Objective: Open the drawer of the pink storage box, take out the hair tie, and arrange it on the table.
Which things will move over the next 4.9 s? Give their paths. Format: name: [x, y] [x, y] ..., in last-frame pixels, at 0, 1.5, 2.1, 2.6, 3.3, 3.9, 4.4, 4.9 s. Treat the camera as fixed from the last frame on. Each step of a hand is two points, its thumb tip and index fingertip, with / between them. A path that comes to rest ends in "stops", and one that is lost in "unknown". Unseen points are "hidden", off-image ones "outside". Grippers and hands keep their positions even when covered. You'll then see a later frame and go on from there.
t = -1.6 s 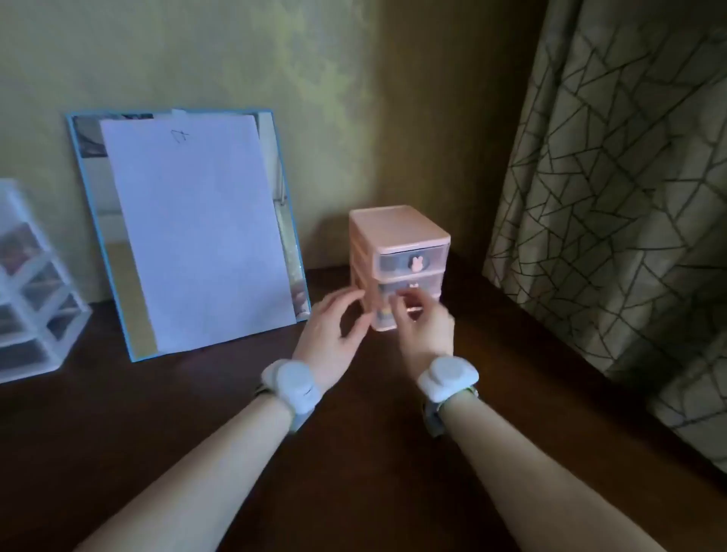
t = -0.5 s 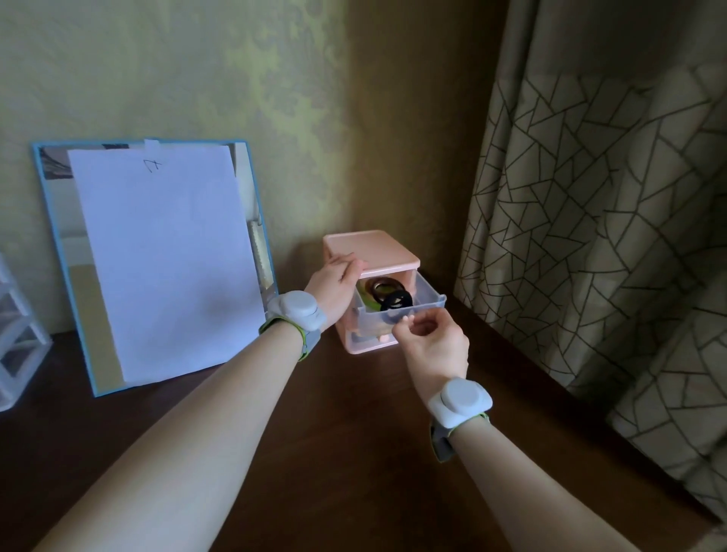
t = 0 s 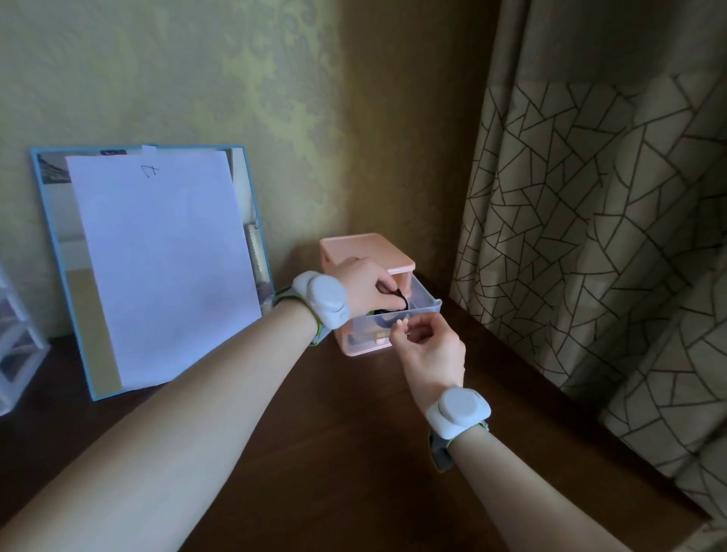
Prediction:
clear drawer with bunny knob: [394, 315] [394, 311] [387, 301] [374, 290] stops
thin black hair tie: hidden hidden [373, 258] [365, 266] [251, 364] [101, 493] [47, 527] [40, 521]
green hair tie: hidden hidden [383, 247] [380, 250] [318, 295] [128, 449] [77, 467] [53, 480]
thick black hair tie: hidden [400, 288] [365, 243] [358, 249] [287, 289] [66, 477] [9, 513] [4, 551]
left hand: [401, 299]/[391, 299] [390, 297]/[386, 291] [371, 253]/[364, 248] [366, 260]/[366, 249] [304, 302]/[301, 292] [102, 467]/[103, 444] [53, 498]/[59, 473] [34, 497]/[39, 481]
right hand: [398, 320]/[405, 327] [398, 319]/[404, 327] [394, 302]/[399, 311] [384, 283]/[388, 290] [358, 309]/[353, 311] [130, 461]/[147, 464] [80, 496]/[85, 512] [84, 492]/[87, 501]

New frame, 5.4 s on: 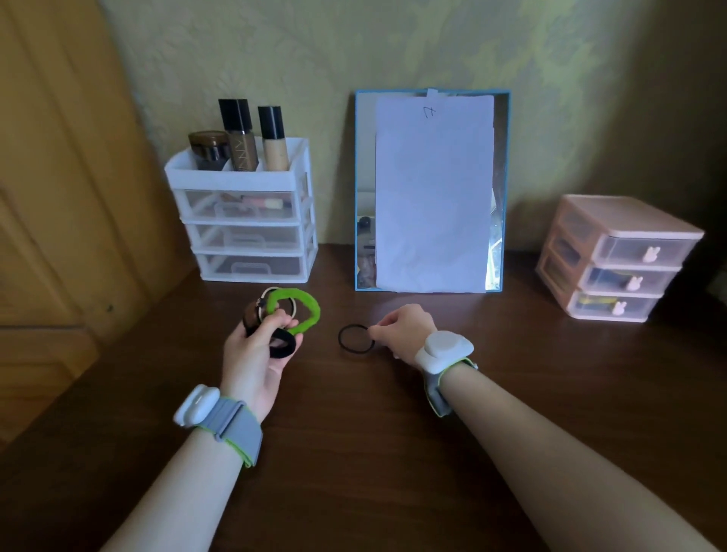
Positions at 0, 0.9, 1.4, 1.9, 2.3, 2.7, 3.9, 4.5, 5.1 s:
green hair tie: [293, 310] [356, 315] [384, 313] [410, 333] [418, 333] stops
black and white hair tie: [276, 304] [342, 309] [328, 317] [325, 309] [370, 320] [398, 318] [466, 338] stops
brown hair tie: [254, 315] [315, 319] [305, 323] hidden hidden hidden [393, 328] [414, 333] [416, 334]
thick black hair tie: [281, 343] [337, 347] [325, 351] [315, 345] [352, 357] [361, 354] [374, 355] [393, 360] [391, 361]
left hand: [287, 314]/[283, 309] [347, 311]/[346, 308] [330, 318]/[333, 319] [313, 306]/[326, 310] [354, 315]/[371, 323] [365, 309]/[384, 316] [376, 308]/[406, 326] [397, 311]/[424, 335] [390, 313]/[419, 329]
right hand: [368, 328]/[373, 335] [383, 309]/[388, 333] [398, 306]/[399, 314] [421, 323]/[423, 326] [410, 303]/[408, 317] [416, 308]/[415, 318] [443, 308]/[443, 320] [437, 326]/[434, 329] [437, 326]/[434, 324]

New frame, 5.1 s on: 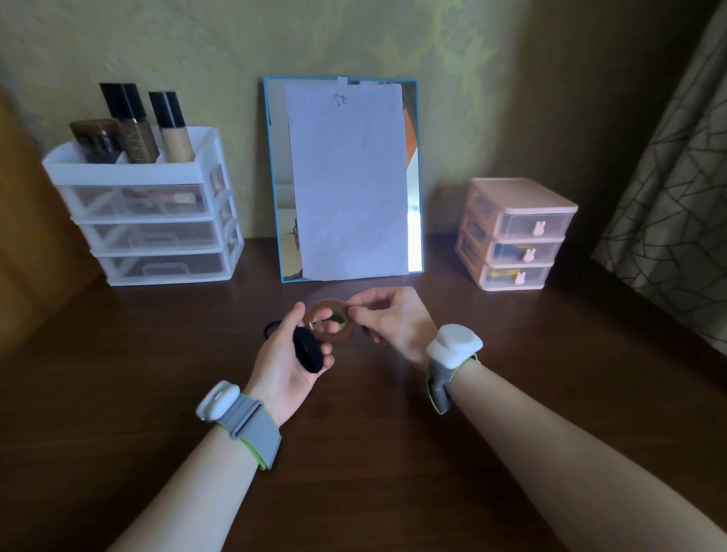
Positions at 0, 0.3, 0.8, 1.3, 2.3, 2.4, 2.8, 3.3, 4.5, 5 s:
brown hair tie: [331, 320] [372, 305] [434, 313] stops
thin black hair tie: hidden hidden hidden [310, 338] [357, 330] [377, 329] [469, 305] [469, 313] hidden [466, 317]
thick black hair tie: [308, 349] [304, 349] [305, 352] [306, 366] [325, 377] [323, 374] [327, 366] [319, 364] [422, 335] [502, 310]
left hand: [305, 302]/[333, 315] [302, 305]/[329, 319] [304, 304]/[328, 323] [309, 301]/[330, 332] [335, 312]/[357, 330] [343, 315]/[355, 320] [330, 351]/[348, 328] [325, 350]/[338, 330] [422, 322]/[430, 305] [407, 329]/[421, 326]
right hand: [350, 310]/[347, 309] [389, 295]/[384, 289] [447, 302]/[444, 303] [442, 289]/[441, 296] [368, 323]/[368, 326] [387, 314]/[386, 317] [478, 302]/[479, 304] [474, 303]/[476, 306] [429, 328]/[432, 328] [509, 302]/[513, 309]

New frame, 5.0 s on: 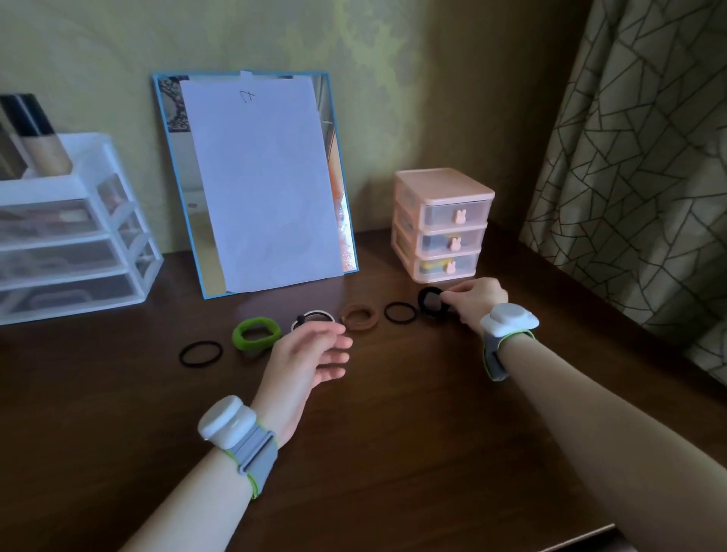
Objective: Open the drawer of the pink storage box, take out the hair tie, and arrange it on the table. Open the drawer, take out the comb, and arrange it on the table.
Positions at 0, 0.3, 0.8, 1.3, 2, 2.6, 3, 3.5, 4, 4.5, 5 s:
clear drawer with bunny knob: [451, 242] [451, 242] [451, 242] [451, 242] [451, 242] [476, 245] [483, 254] [494, 270] [488, 273] [481, 279] [481, 279]
left hand: [331, 335]/[345, 331] [324, 345]/[342, 344] [319, 344]/[335, 342] [367, 289]/[375, 295] [439, 194]/[419, 181] [467, 197]/[460, 187] [465, 199]/[453, 181] [458, 245]/[443, 217] [460, 250]/[449, 233] [460, 255]/[447, 247] [459, 253]/[452, 248]
right hand: [439, 294]/[443, 300] [437, 294]/[441, 297] [437, 293]/[441, 300] [457, 275]/[456, 292] [454, 236]/[458, 246] [479, 242]/[483, 250] [485, 254]/[491, 263] [493, 276]/[504, 288] [516, 231]/[511, 234] [457, 253]/[481, 222] [470, 252]/[481, 233]

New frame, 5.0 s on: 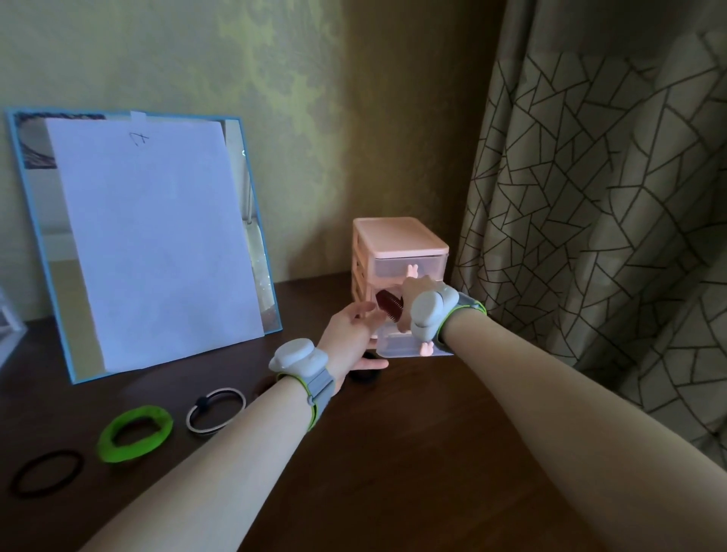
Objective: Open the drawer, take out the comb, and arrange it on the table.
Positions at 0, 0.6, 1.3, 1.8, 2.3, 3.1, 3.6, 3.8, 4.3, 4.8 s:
dark red comb: [390, 304] [389, 302] [387, 300] [389, 302] [393, 299] [236, 335] outside outside outside outside
black comb: hidden hidden hidden hidden hidden [244, 359] [3, 531] outside outside outside
yellow comb: hidden hidden hidden hidden hidden [237, 424] outside outside outside outside
left hand: [386, 311]/[380, 304] [390, 315]/[379, 305] [394, 315]/[382, 307] [394, 316]/[382, 305] [391, 316]/[384, 309] [231, 367]/[261, 357] outside/[40, 495] outside/[9, 491] outside outside
right hand: [399, 306]/[409, 284] [415, 306]/[415, 293] [401, 308]/[400, 315] [415, 308]/[413, 314] [427, 303]/[421, 299] [257, 362]/[241, 363] [60, 491]/[45, 481] [68, 474]/[80, 521] [50, 516]/[55, 542] outside/[61, 497]

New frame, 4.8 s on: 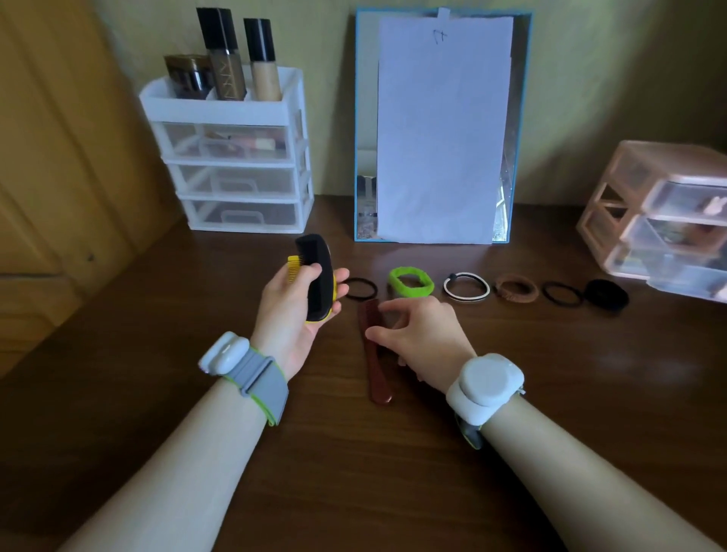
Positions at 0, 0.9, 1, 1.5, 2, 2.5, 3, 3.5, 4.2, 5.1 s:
dark red comb: [374, 351] [374, 365] [390, 375] [390, 375] [390, 375] [390, 375] [390, 375] [390, 375] [390, 375] hidden
black comb: [317, 277] [322, 279] [323, 278] [422, 272] [438, 283] [452, 308] [431, 331] [420, 334] [418, 330] [446, 357]
yellow comb: [296, 275] [302, 274] [303, 273] [392, 272] [393, 290] [363, 276] [367, 282] [372, 284] [374, 286] [485, 296]
left hand: [317, 266]/[328, 259] [323, 268]/[332, 260] [325, 267]/[336, 259] [422, 267]/[426, 253] [408, 267]/[415, 261] [373, 251]/[381, 248] [379, 258]/[386, 256] [383, 259]/[391, 257] [384, 262]/[394, 260] [474, 277]/[484, 272]
right hand: [366, 328]/[376, 304] [344, 379]/[340, 337] [350, 371]/[346, 330] [416, 291]/[423, 287] [446, 281]/[442, 288] [459, 302]/[464, 304] [423, 333]/[425, 315] [404, 336]/[410, 321] [412, 323]/[412, 322] [507, 293]/[503, 306]

